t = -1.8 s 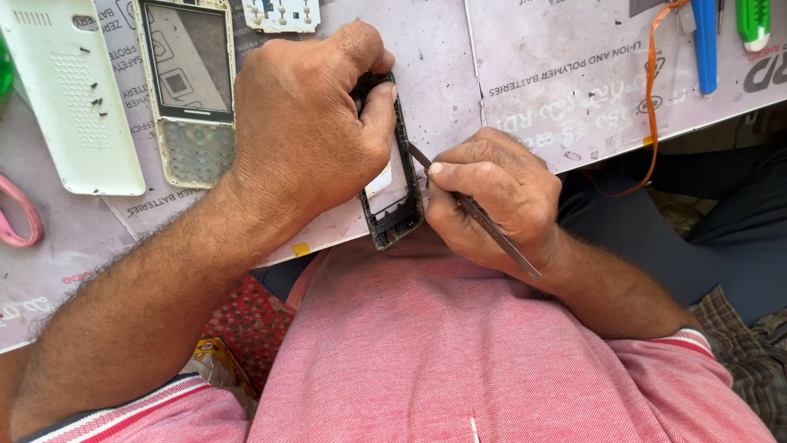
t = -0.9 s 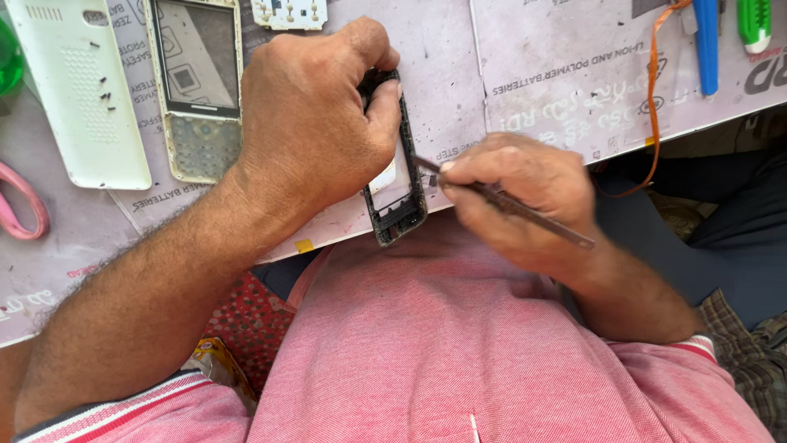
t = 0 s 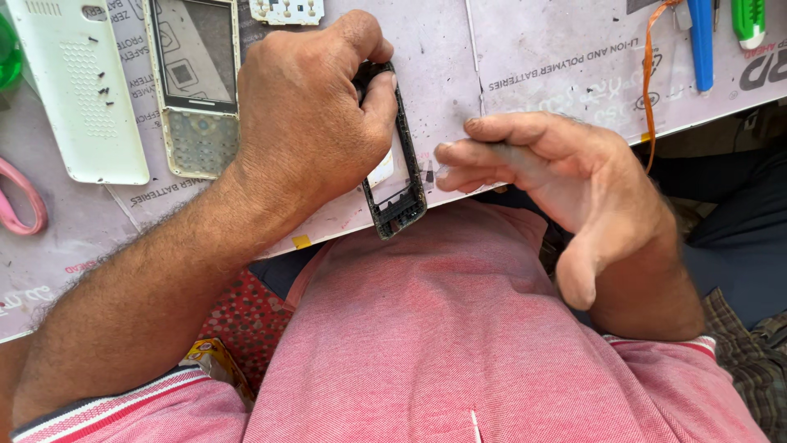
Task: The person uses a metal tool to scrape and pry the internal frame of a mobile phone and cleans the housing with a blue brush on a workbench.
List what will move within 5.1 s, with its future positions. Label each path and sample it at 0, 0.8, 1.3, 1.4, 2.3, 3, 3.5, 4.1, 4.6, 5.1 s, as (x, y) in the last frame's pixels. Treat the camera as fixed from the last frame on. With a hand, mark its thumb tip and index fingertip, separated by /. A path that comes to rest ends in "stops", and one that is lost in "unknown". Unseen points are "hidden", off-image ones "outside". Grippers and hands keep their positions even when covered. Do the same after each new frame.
black phone inner frame: (386, 156) (385, 154) (392, 159) (394, 160) (391, 164) (400, 158) (403, 157) (400, 158) stops
flat metal blade tool: hidden (532, 181) (495, 173) (494, 171) (534, 191) (604, 149) (534, 163) (494, 157) (509, 158) (498, 182)
left hand: (382, 76)/(381, 60) (380, 77)/(362, 67) (385, 79)/(368, 72) (381, 82)/(374, 68) (380, 90)/(373, 76) (401, 97)/(385, 73) (393, 98)/(373, 77) stops
right hand: (519, 250)/(489, 124) (455, 157)/(473, 146) (437, 144)/(452, 141) (438, 144)/(453, 142) (465, 191)/(480, 160) (531, 153)/(527, 135) (457, 146)/(471, 132) (436, 135)/(457, 134) (444, 133)/(467, 133) (436, 153)/(455, 153)

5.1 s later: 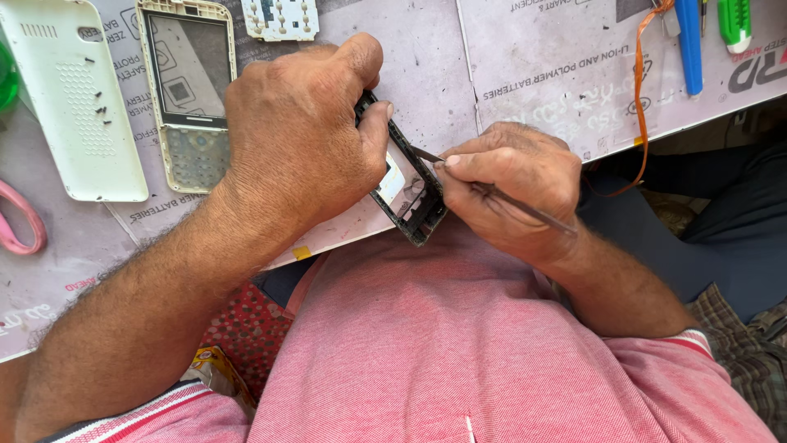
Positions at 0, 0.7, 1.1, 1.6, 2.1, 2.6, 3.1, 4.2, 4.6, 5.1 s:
flat metal blade tool: (494, 191) (490, 186) (506, 193) (505, 205) (508, 202) (512, 200) (513, 199) (525, 206) (518, 201) (510, 212)
right hand: (433, 163)/(451, 163) (435, 164)/(455, 164) (444, 167)/(470, 170) (443, 175)/(464, 173) (446, 175)/(468, 177) (450, 173)/(471, 176) (450, 173)/(470, 177) (464, 179)/(483, 183) (458, 175)/(479, 178) (451, 183)/(473, 184)

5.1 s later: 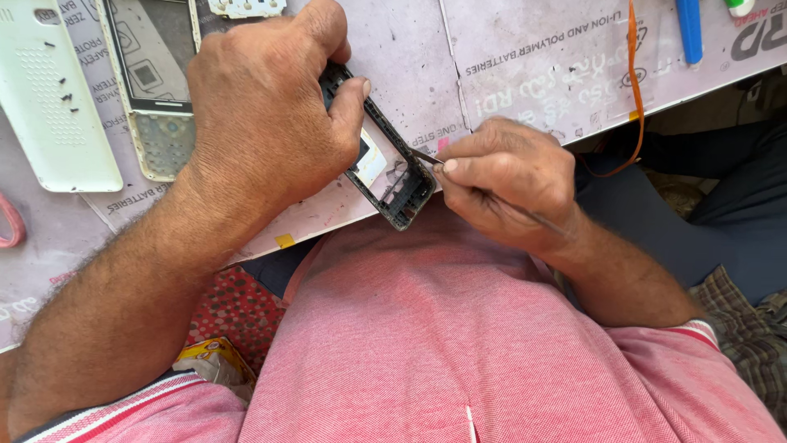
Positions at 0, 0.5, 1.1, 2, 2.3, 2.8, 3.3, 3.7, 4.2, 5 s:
flat metal blade tool: (494, 196) (494, 202) (500, 204) (492, 187) (500, 193) (507, 195) (506, 194) (506, 194) (517, 196) (511, 193)
right hand: (434, 168)/(455, 168) (441, 174)/(460, 173) (438, 172)/(457, 174) (438, 163)/(460, 162) (446, 164)/(467, 169) (452, 165)/(471, 171) (451, 167)/(469, 173) (452, 166)/(467, 172) (455, 169)/(473, 175) (452, 166)/(473, 175)

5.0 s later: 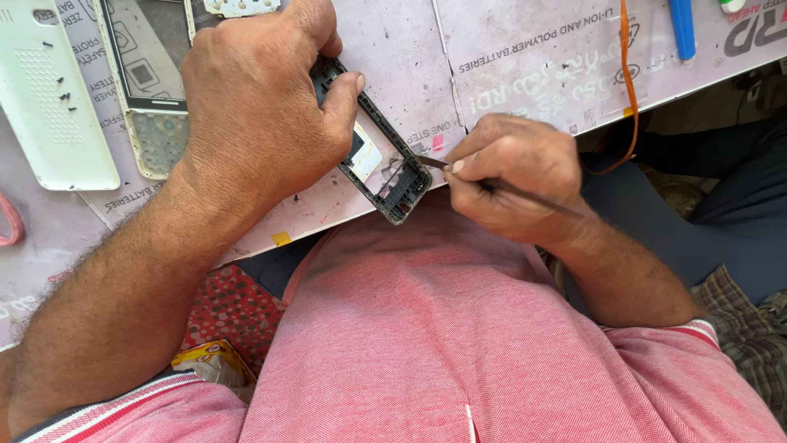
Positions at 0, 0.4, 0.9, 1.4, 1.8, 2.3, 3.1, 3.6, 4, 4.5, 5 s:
black phone inner frame: (366, 141) (366, 142) (366, 142) (365, 144) (365, 143) (367, 143) (365, 142) (367, 144) (353, 139) (345, 129) (343, 129)
flat metal blade tool: (507, 188) (501, 185) (515, 193) (514, 195) (514, 196) (513, 198) (513, 192) (498, 83) (482, 27) stops
blue toothbrush: (682, 26) (682, 26) (682, 26) (682, 26) (682, 26) (682, 26) (682, 26) (682, 26) (682, 26) outside (452, 82)
left hand: (351, 81)/(331, 50) (351, 83)/(332, 52) (351, 81)/(327, 56) (350, 83)/(328, 54) (352, 81)/(328, 56) (352, 81)/(327, 60) (348, 79)/(323, 58) (359, 72)/(332, 54) (346, 63)/(332, 29) (339, 49)/(316, 27) (328, 40)/(313, 35)
right hand: (449, 163)/(469, 170) (446, 160)/(465, 163) (451, 174)/(468, 180) (452, 170)/(471, 178) (452, 174)/(469, 180) (452, 174)/(469, 180) (451, 165)/(470, 173) (457, 119)/(486, 52) outside (717, 9)/outside (448, 84)/(457, 52)

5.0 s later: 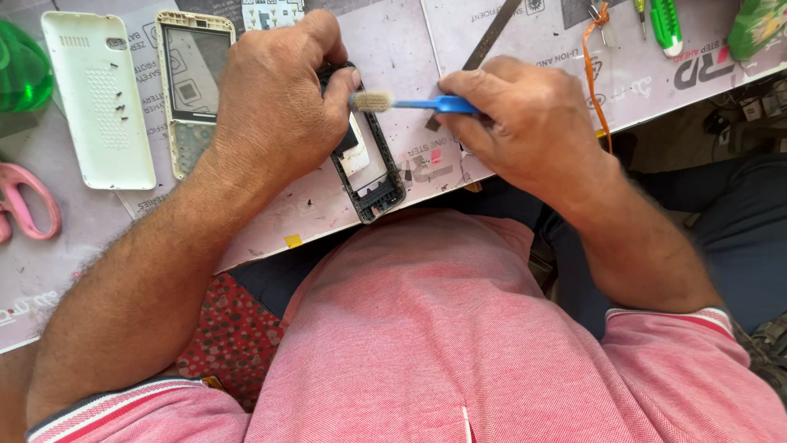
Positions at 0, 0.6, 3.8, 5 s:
black phone inner frame: (362, 145) (358, 156) (354, 128) (357, 122)
blue toothbrush: (453, 105) (471, 70) (449, 13) hidden
left hand: (352, 73)/(340, 69) (357, 76)/(342, 76) (339, 53)/(335, 45) (347, 58)/(323, 68)
right hand: (449, 109)/(456, 83) (502, 79)/(469, 69) (510, 26)/(493, 20) unknown

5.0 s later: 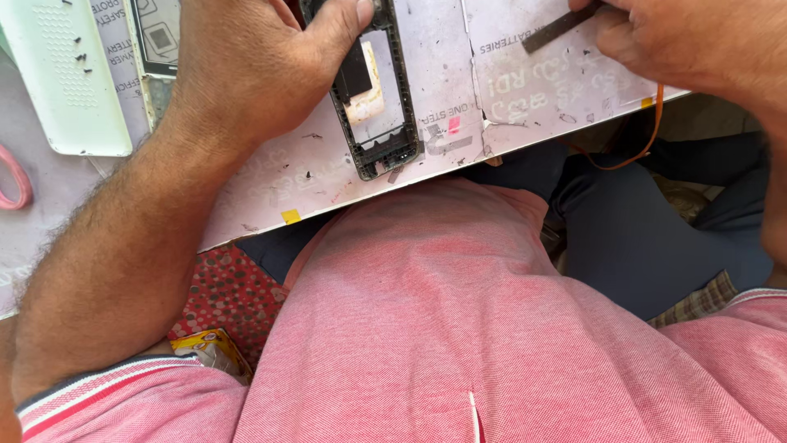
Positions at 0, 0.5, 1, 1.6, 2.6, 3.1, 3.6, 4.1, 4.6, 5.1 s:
black phone inner frame: (369, 84) (366, 90) (416, 120) (439, 171) (370, 66) (358, 77) (373, 85) (376, 94) stops
flat metal blade tool: hidden (568, 47) (546, 137) (460, 188) (497, 139) (500, 154) (472, 158) (503, 165) (488, 165) (487, 161)
left hand: (359, 3)/(330, 16) (353, 9)/(320, 23) (417, 61)/(410, 44) (445, 139)/(433, 113) (369, 10)/(366, 7) (353, 39)/(376, 23) (382, 25)/(365, 24) (385, 40)/(358, 67) (393, 49)/(357, 57) (380, 39)/(346, 44)

